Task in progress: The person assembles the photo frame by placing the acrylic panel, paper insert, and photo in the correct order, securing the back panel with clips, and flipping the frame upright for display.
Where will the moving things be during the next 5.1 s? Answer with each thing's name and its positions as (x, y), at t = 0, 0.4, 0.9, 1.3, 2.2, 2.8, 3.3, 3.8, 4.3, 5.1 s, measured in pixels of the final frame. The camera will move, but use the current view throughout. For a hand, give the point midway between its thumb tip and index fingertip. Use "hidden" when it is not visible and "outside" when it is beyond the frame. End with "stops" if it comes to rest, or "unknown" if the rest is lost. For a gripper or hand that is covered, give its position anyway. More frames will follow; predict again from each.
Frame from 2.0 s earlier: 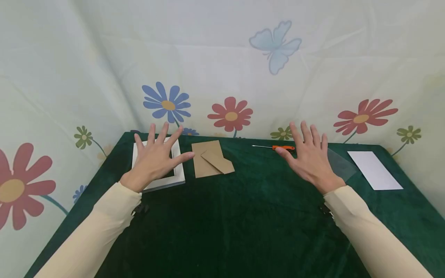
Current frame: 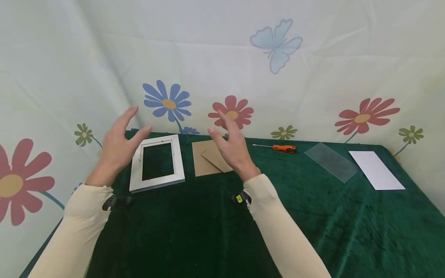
white photo frame: (158, 161) (158, 161) (158, 161) (158, 161) (158, 162) (158, 162) (158, 162) (158, 158) (157, 158) (160, 151)
left hand: (141, 117) (130, 119) (125, 122) (127, 126) (130, 141) (134, 152) (134, 156) (135, 153) (135, 153) (137, 142)
right hand: (210, 120) (202, 121) (189, 124) (184, 130) (176, 147) (174, 155) (174, 158) (175, 155) (176, 154) (180, 147)

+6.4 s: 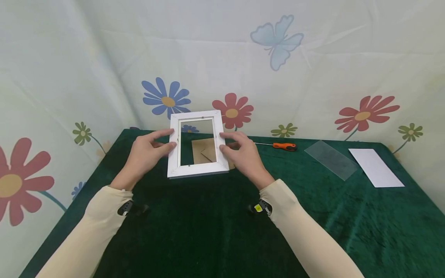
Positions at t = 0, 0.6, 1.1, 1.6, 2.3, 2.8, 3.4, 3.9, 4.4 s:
white photo frame: (197, 142) (222, 147) (238, 152) (252, 159) (262, 166) (266, 171) (265, 177) stops
left hand: (171, 137) (195, 141) (212, 145) (226, 151) (236, 157) (240, 163) (240, 168) stops
right hand: (217, 140) (240, 146) (257, 151) (269, 158) (278, 164) (280, 167) (279, 172) stops

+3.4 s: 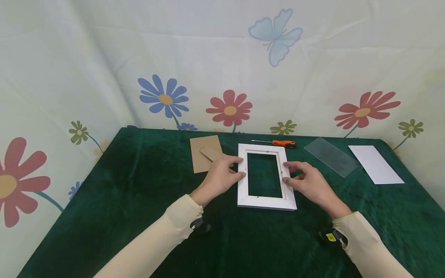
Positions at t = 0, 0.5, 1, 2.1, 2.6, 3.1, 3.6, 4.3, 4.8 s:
right hand: (278, 171) (278, 173) (278, 174) (278, 173) (279, 173) (279, 173) (280, 172) (288, 159) (296, 148)

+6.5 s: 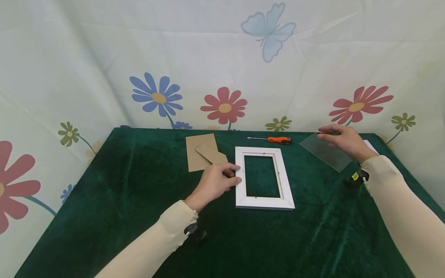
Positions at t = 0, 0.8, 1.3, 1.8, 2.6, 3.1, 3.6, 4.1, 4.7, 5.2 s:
clear acrylic panel: (327, 152) (327, 152) (326, 152) (326, 152) (326, 153) (326, 152) (330, 150) (328, 145) (311, 142) (296, 144)
right hand: (311, 133) (317, 137) (320, 140) (320, 144) (321, 145) (326, 140) (331, 136) (330, 131) (317, 130) (303, 136)

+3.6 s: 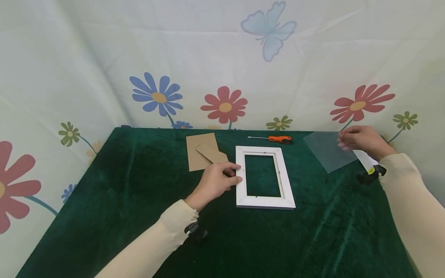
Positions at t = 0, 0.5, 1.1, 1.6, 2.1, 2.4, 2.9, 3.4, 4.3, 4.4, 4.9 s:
clear acrylic panel: (331, 149) (329, 145) (311, 141) (296, 143) (277, 149) (273, 151) (269, 154) (266, 159) (263, 169) stops
right hand: (332, 135) (331, 131) (318, 129) (304, 136) (290, 132) (285, 134) (281, 139) (276, 142) (271, 151) (271, 152) (272, 148)

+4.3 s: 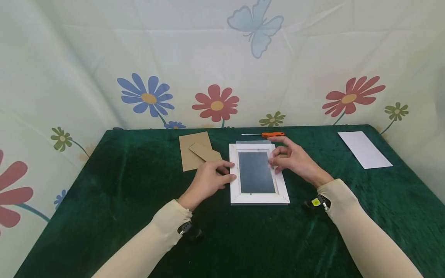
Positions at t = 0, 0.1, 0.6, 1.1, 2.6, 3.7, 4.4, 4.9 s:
right hand: (264, 148) (264, 149) (265, 145) (264, 146) (263, 150) (266, 149) (289, 132) (308, 127)

